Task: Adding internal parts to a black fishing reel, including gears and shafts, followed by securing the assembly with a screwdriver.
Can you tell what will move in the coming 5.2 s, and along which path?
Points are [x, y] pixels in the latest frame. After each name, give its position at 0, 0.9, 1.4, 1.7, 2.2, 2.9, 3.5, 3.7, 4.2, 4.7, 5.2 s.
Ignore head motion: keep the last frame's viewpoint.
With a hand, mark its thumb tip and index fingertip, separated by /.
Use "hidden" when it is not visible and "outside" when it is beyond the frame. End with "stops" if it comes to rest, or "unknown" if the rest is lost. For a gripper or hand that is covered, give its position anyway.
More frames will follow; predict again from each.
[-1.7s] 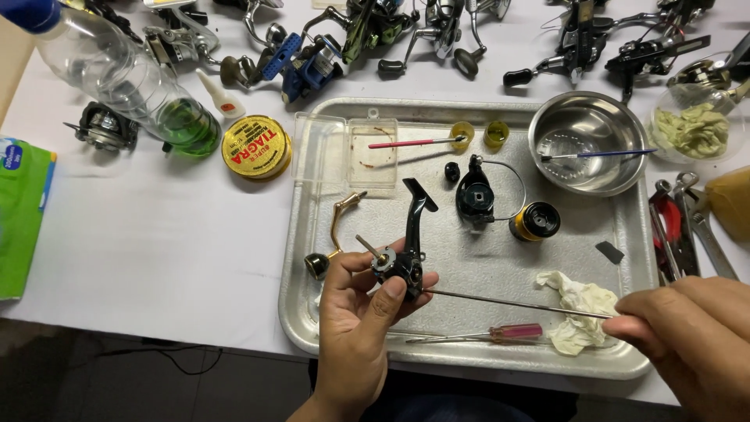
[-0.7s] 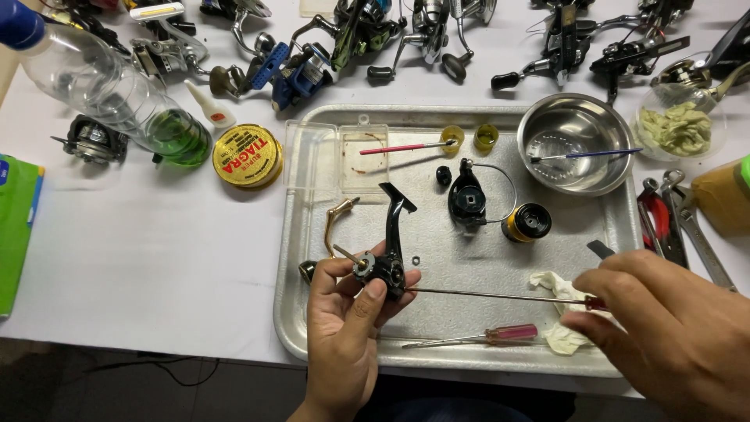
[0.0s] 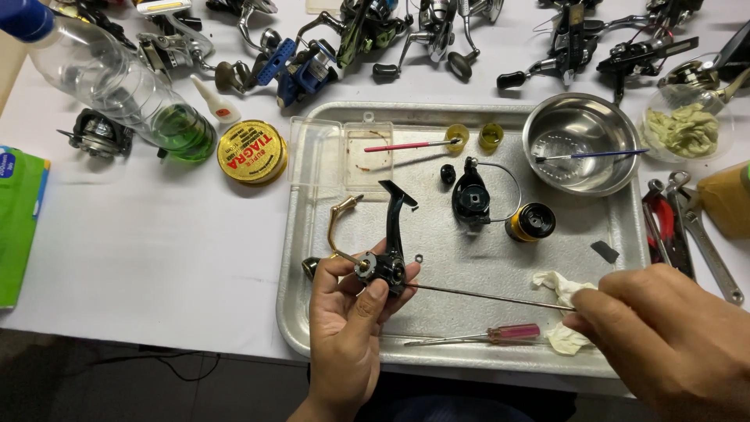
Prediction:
black fishing reel body: [388, 268] [376, 261] [277, 268] [267, 292] [284, 300] [381, 313] [431, 312] [430, 311] [428, 306] [431, 302] [431, 300]
long screwdriver with red and clear handle: [533, 304] [496, 306] [439, 217] [397, 197] [397, 202] [449, 205] [442, 261] [440, 261] [436, 265] [438, 259] [428, 275]
left hand: [381, 284]/[366, 271] [372, 280]/[370, 253] [249, 289]/[250, 249] [230, 310]/[244, 264] [274, 316]/[275, 257] [382, 326]/[377, 294] [436, 321]/[434, 292] [439, 323]/[434, 293] [439, 322]/[433, 289] [444, 317]/[434, 284] [444, 314]/[435, 279]
right hand: [567, 325]/[576, 293] [544, 337]/[513, 308] [454, 229]/[456, 226] [416, 210]/[429, 213] [427, 203]/[431, 213] [450, 271]/[456, 280] [437, 296]/[431, 296] [435, 300]/[431, 301] [437, 297]/[435, 299] [441, 291]/[439, 293] [442, 293]/[440, 283]

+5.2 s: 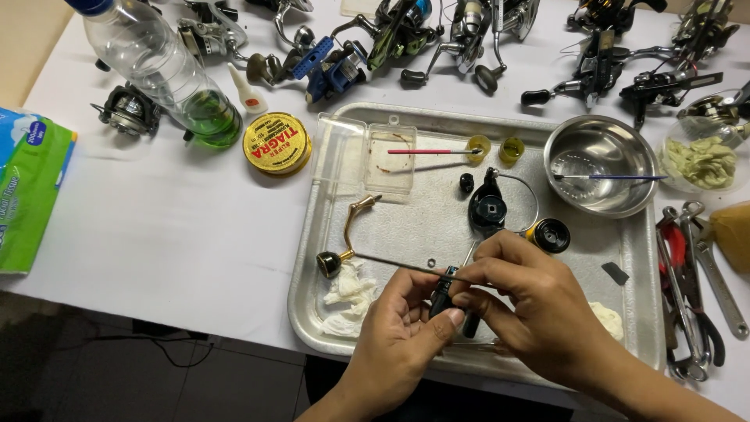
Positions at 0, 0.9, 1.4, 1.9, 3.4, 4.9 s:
black fishing reel body: [446, 300] [438, 296] [431, 290] [431, 283] [436, 276] [447, 278]
long screwdriver with red and clear handle: [445, 275] [526, 239] [562, 308] [554, 327] [558, 329] [565, 334]
left hand: [459, 314]/[451, 281] [418, 289]/[429, 276] [413, 277]/[416, 271] [417, 283]/[417, 269] [434, 303]/[418, 280] [441, 308]/[429, 280]
right hand: [458, 295]/[456, 284] [554, 280]/[526, 259] [619, 332]/[614, 312] [609, 339]/[604, 323] [614, 359]/[615, 334] [631, 353]/[607, 341]

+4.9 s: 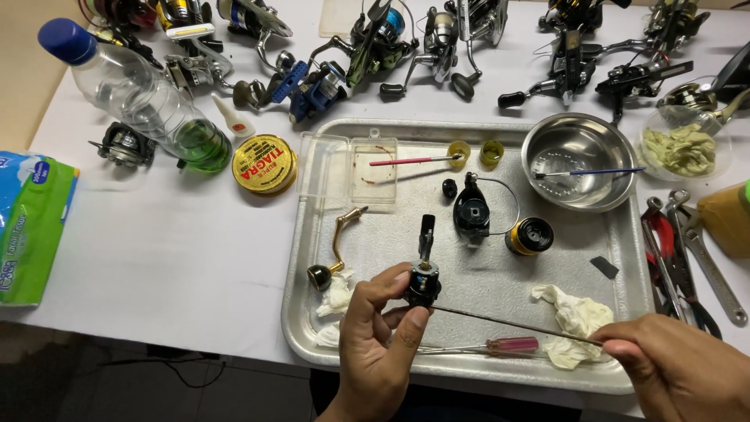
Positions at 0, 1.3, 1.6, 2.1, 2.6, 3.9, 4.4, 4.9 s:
black fishing reel body: [423, 284] [428, 292] [426, 289] [423, 294] [411, 282] [214, 259] [311, 196] [346, 147]
long screwdriver with red and clear handle: [548, 332] [555, 339] [551, 335] [537, 354] [512, 333] [502, 294] [485, 309] [494, 305]
left hand: [419, 314]/[407, 288] [427, 323]/[416, 291] [424, 320]/[414, 288] [418, 326]/[408, 299] [405, 313]/[397, 285] [185, 273]/[192, 241] [281, 199]/[295, 172] [320, 143]/[336, 126]
right hand: [611, 347]/[591, 336] [613, 352]/[609, 374] [592, 358]/[601, 362] [573, 362]/[555, 371] [553, 355]/[527, 333] [532, 314]/[517, 291] [506, 317]/[498, 304] [492, 238]/[498, 223]

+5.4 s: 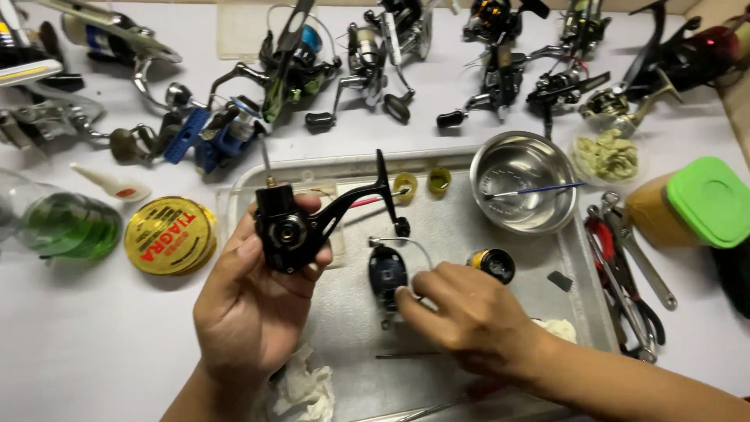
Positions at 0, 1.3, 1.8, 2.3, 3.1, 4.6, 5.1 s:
black fishing reel body: [289, 233] [316, 250] [333, 273] [346, 295] [359, 313] [371, 321] [372, 323]
black reel rotor with bail wire: [388, 277] [367, 269] stops
black and gold spool: [491, 266] [473, 278] [461, 283] stops
red-handled brush: [367, 200] [367, 200] [367, 200] [357, 206] [532, 119] [495, 161] [490, 165]
left hand: [253, 241]/[286, 199] [301, 250]/[309, 217] [316, 269]/[346, 244] [343, 289]/[368, 270] [369, 323]/[393, 299] [388, 334]/[401, 311] [391, 335]/[403, 313]
right hand: [413, 293]/[406, 293] [478, 296]/[462, 281] [447, 189]/[439, 178] [364, 209]/[361, 185] [513, 135]/[520, 125] [489, 169]/[481, 161] [482, 176]/[468, 165]

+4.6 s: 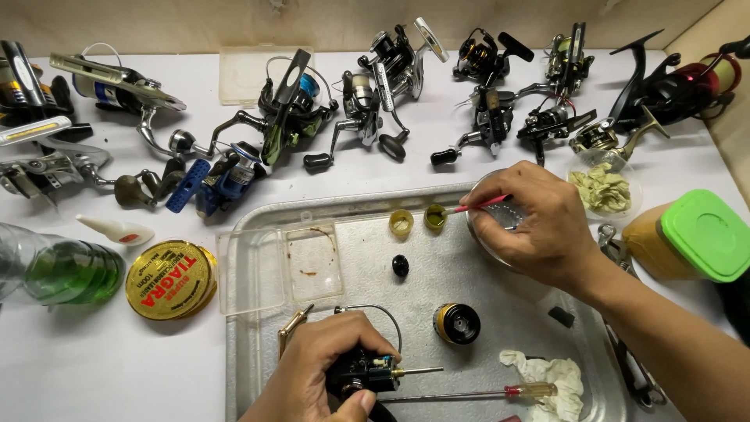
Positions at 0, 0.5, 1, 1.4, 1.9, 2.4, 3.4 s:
black fishing reel body: [361, 375] [362, 377] [363, 374] [364, 373] [363, 372] [364, 372] [377, 395]
red-handled brush: [483, 204] [479, 207] [478, 210] [468, 204] [472, 201] [475, 203] [460, 205]
left hand: [377, 391]/[392, 362] [379, 393]/[394, 364] [380, 389]/[393, 362] [383, 389]/[394, 362] [381, 389]/[393, 362] [381, 388]/[393, 362] [399, 413]/[406, 380]
right hand: [477, 212]/[469, 204] [471, 218]/[457, 208] [470, 219]/[455, 209] [461, 215]/[454, 207] [468, 213]/[459, 205] [468, 217]/[458, 207] [457, 215]/[451, 208]

